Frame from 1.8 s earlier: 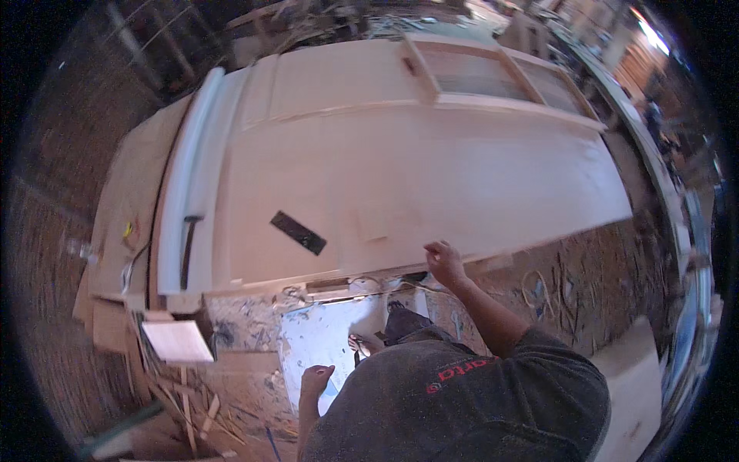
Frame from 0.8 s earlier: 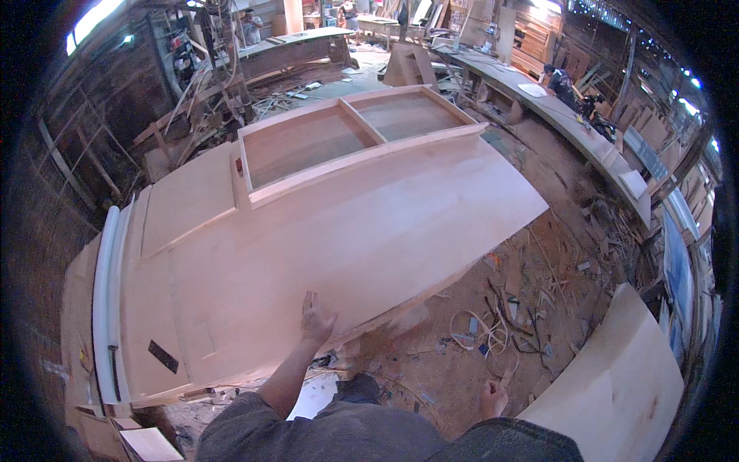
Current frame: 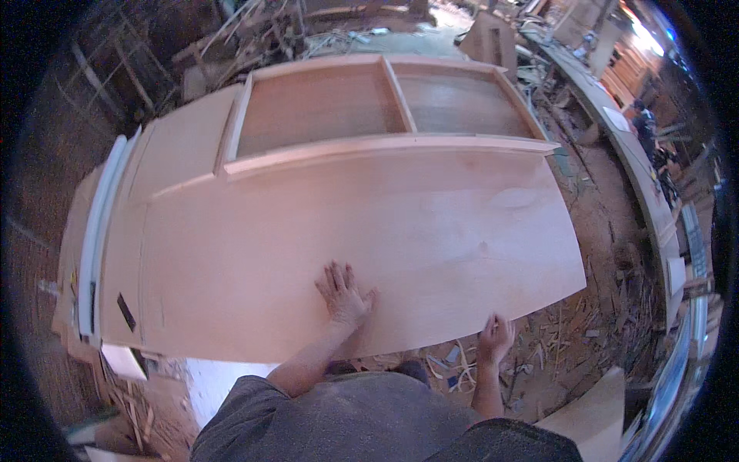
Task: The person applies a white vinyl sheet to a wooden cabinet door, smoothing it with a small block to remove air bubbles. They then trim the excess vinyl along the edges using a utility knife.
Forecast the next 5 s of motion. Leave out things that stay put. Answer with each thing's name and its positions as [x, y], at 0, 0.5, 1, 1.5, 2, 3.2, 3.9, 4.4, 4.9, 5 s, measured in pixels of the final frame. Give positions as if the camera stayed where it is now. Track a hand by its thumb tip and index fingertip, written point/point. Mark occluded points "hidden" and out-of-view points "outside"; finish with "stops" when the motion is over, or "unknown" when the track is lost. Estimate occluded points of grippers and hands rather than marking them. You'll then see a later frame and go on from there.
wooden cabinet door with white vinyl face: [381, 110] [379, 113] [387, 138] [410, 232] [421, 281] [459, 151] [427, 150] [402, 166] [412, 195] [424, 200]
left hand: [372, 290]/[344, 265] [370, 289]/[338, 266] [364, 280]/[332, 263] [374, 334]/[335, 309] [368, 369]/[348, 358] [403, 273]/[402, 278] [392, 238]/[401, 249] [396, 245]/[393, 250] [385, 258]/[377, 261] [387, 251]/[379, 252]
right hand: [493, 316]/[495, 316] [427, 149]/[432, 133] [437, 177]/[448, 170] [465, 321]/[479, 310] [491, 370]/[508, 367] [620, 59]/[603, 58] [504, 30]/[497, 23] [482, 66]/[479, 63] [488, 112]/[485, 111] [500, 113]/[497, 112]

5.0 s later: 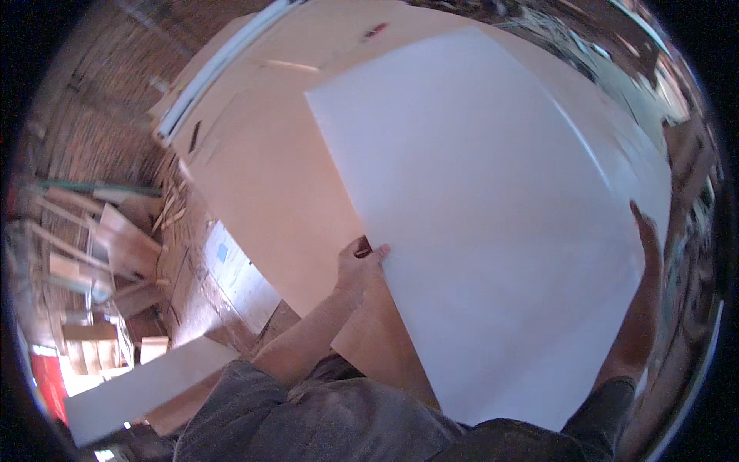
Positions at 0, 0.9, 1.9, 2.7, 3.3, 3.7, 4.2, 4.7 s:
wooden cabinet door with white vinyl face: [491, 231] [478, 209] [460, 203] [372, 234] [380, 255] stops
small wooden smoothing block: [196, 159] [196, 159] [196, 159] [196, 159] [196, 159] [222, 157] [202, 168] [432, 293]
left hand: [386, 247]/[383, 242] [295, 97]/[295, 103] [290, 129]/[293, 127] [177, 239]/[175, 254] [214, 179]/[206, 176] [232, 168]/[230, 158] [233, 192]/[229, 169] [276, 351]/[279, 341]
right hand: [637, 211]/[637, 207] [463, 417]/[474, 415] [495, 427]/[491, 422] [466, 393]/[467, 394] [414, 392]/[420, 395] [315, 385]/[325, 388] [251, 281]/[280, 261] [432, 299]/[439, 287]

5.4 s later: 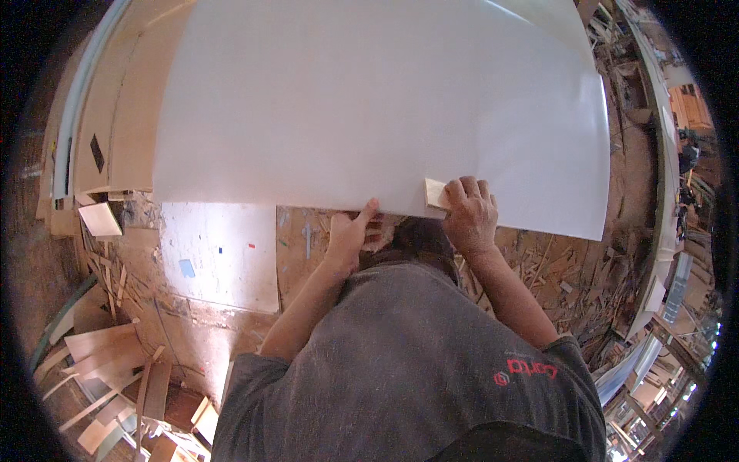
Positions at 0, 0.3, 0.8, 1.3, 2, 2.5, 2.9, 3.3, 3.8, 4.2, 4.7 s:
small wooden smoothing block: [442, 194] [440, 83] outside [441, 129] [469, 151] [476, 1] [484, 75] [474, 232] [501, 199] [496, 190] [501, 174]
left hand: [379, 202]/[376, 209] [367, 209]/[368, 216] [349, 220]/[347, 220] [359, 191]/[364, 197] [445, 159]/[444, 129] [454, 179]/[443, 139] [445, 163]/[443, 130] [440, 141]/[443, 120] [452, 105]/[431, 66] [454, 103]/[430, 62] [457, 110]/[434, 71]
right hand: [457, 201]/[452, 189] [454, 88]/[451, 83] outside [452, 125]/[449, 119] [473, 153]/[473, 144] [487, 6]/outside [485, 25]/[479, 18] [481, 235]/[479, 226] [506, 207]/[504, 191] [500, 204]/[500, 190] [508, 183]/[506, 173]

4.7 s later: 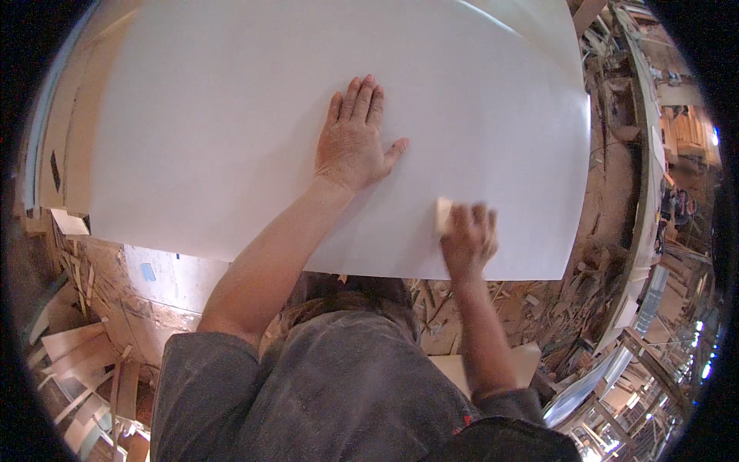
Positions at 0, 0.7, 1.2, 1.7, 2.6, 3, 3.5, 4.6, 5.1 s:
small wooden smoothing block: [448, 216] [480, 12] [437, 254] [469, 224] [497, 116] [485, 293] [511, 130] [493, 291] [520, 155]
left hand: [402, 137]/[376, 87] [376, 145]/[352, 93] [383, 121]/[361, 71] [436, 147]/[414, 96] [433, 154]/[416, 100] [432, 131]/[412, 82] [452, 165]/[439, 111] [456, 145]/[443, 93] [476, 168]/[462, 112]
right hand: [458, 223]/[456, 212] [492, 10]/[487, 4] [448, 253]/[451, 250] [478, 224]/[481, 220] [508, 122]/[504, 116] [489, 295]/[496, 291] [519, 132]/[521, 131] [499, 294]/[503, 287] [527, 157]/[530, 155]

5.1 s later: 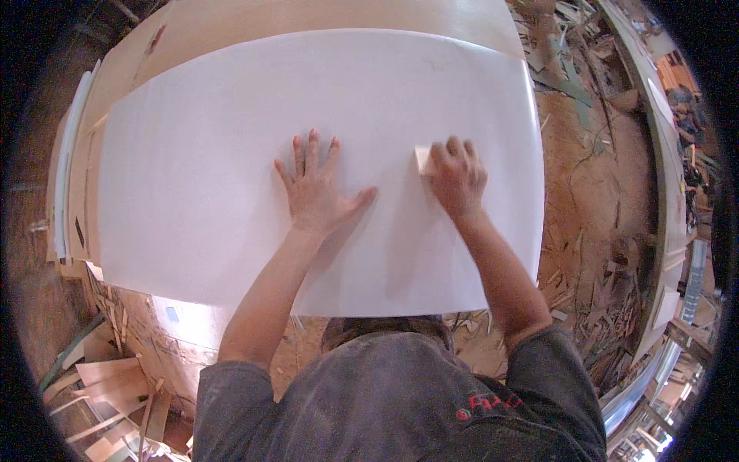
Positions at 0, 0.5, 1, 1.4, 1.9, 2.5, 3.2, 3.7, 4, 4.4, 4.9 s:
small wooden smoothing block: [428, 161] [430, 22] [426, 225] [448, 297] [452, 103] [462, 88] [483, 297] [478, 124] [480, 49] [481, 135] [493, 332]
left hand: [369, 192]/[333, 140] [367, 198]/[329, 142] [373, 177]/[337, 125] [372, 175]/[334, 124] [357, 198]/[324, 147] [362, 192]/[326, 140] [363, 174]/[326, 124] [358, 196]/[323, 145] [359, 198]/[320, 146] [360, 183]/[324, 132] [366, 172]/[323, 124]
right hand: [440, 160]/[439, 156] [436, 29]/[429, 25] [440, 226]/[440, 221] [457, 304]/[455, 294] [462, 102]/[463, 99] [471, 83]/[463, 78] [487, 300]/[489, 294] [489, 125]/[490, 122] [492, 50]/[487, 44] [494, 134]/[491, 131] [500, 332]/[503, 324]

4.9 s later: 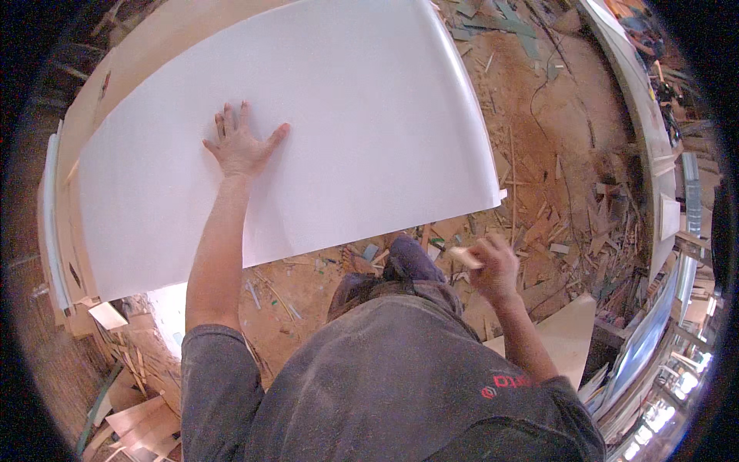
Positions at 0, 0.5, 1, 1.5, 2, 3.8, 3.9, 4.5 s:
small wooden smoothing block: [465, 258] [418, 144] [396, 2] [418, 50] [484, 256] [446, 151] [455, 172] [434, 191]
left hand: [286, 130]/[242, 103] [333, 116]/[287, 81] [335, 128]/[288, 86] [342, 111]/[294, 74] [345, 99]/[299, 66] [333, 111]/[288, 73] [333, 112]/[288, 75] [273, 125]/[238, 96]
right hand: [474, 256]/[473, 245] [427, 141]/[428, 135] outside [435, 51]/[427, 50] [493, 248]/[492, 241] [459, 134]/[455, 130] [465, 162]/[461, 156] [446, 184]/[439, 175]

